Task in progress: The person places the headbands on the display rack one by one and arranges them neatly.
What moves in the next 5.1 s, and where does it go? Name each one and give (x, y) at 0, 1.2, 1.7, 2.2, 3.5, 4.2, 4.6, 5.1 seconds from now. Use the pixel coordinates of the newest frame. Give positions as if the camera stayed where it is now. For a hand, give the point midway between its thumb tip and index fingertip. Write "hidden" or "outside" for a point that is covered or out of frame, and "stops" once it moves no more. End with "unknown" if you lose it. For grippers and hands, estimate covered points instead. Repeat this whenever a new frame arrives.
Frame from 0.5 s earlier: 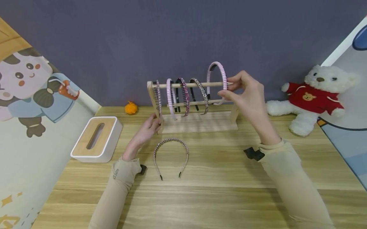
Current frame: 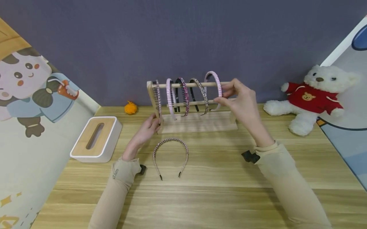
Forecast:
thin pink beaded headband: (171, 139) (171, 139) (171, 139) (171, 139) (171, 140) (177, 132) (186, 127) (206, 125)
right hand: (221, 95) (226, 94) (189, 142) (181, 143) (183, 146) (190, 140) (202, 136) (223, 134)

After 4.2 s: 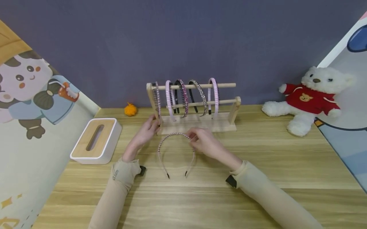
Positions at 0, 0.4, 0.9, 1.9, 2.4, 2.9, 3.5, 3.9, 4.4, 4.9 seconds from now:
thin pink beaded headband: (176, 134) (186, 128) (205, 126) (247, 117) (259, 106) (262, 98) (263, 85) (261, 78) (253, 66) (237, 66)
right hand: (190, 141) (201, 137) (221, 134) (265, 131) (276, 126) (279, 123) (279, 110) (274, 104) (263, 93) (245, 90)

